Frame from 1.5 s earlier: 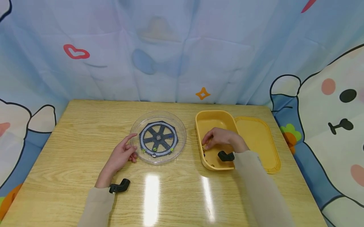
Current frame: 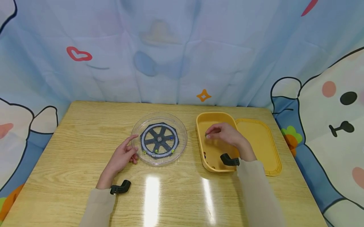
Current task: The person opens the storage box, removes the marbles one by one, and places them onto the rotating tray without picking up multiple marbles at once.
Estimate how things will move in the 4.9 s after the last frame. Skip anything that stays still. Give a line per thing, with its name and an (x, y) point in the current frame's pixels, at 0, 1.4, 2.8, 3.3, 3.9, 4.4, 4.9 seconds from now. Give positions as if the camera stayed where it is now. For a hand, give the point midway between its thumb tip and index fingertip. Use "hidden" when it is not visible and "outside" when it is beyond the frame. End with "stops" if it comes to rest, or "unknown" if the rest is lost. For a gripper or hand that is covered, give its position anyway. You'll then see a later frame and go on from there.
light blue glass marble: (206, 135) (171, 137) stops
red glass marble: (205, 153) (205, 153) (205, 153) (205, 153) (205, 154) (206, 150) (207, 143)
right hand: (216, 135) (181, 138) (217, 136) (215, 149) (214, 152) (215, 148) (217, 142)

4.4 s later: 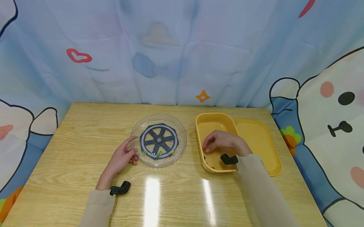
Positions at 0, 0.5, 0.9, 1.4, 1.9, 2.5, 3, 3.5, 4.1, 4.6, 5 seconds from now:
red glass marble: (205, 151) (207, 143) (205, 137) (187, 137) (172, 141) (168, 144) (162, 157) stops
right hand: (214, 149) (217, 142) (214, 137) (197, 137) (182, 140) (179, 143) (186, 138) (210, 131) (216, 140) (214, 155) (214, 155)

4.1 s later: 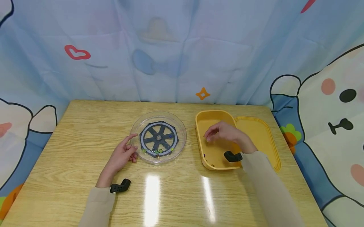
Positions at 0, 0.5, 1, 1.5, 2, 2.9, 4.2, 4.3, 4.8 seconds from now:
dark blue marble: (204, 155) (204, 155) (205, 155) (205, 148) (210, 134) (183, 128) (168, 157) stops
right hand: (215, 138) (214, 153) (214, 153) (214, 147) (219, 134) (193, 129) (187, 131) (190, 129) (213, 125)

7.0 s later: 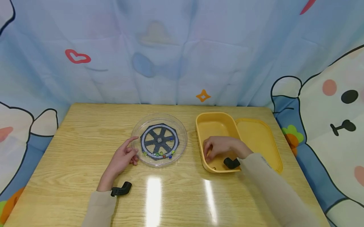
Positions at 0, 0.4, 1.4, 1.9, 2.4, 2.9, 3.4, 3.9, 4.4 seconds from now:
green glass marble: (206, 157) (206, 153) (200, 136) (183, 135) (172, 139) (164, 152) stops
right hand: (215, 158) (215, 152) (210, 136) (193, 134) (182, 138) (192, 135) (215, 132) (226, 160) (220, 160)

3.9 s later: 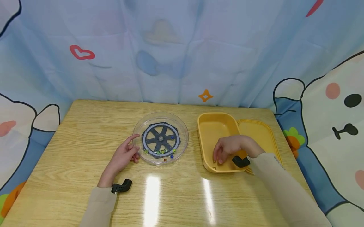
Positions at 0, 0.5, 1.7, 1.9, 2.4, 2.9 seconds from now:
amber glass marble: (215, 168) (212, 165) (204, 137) (204, 137) (207, 133) hidden
right hand: (226, 160) (221, 160) (212, 137) (212, 137) (217, 131) unknown

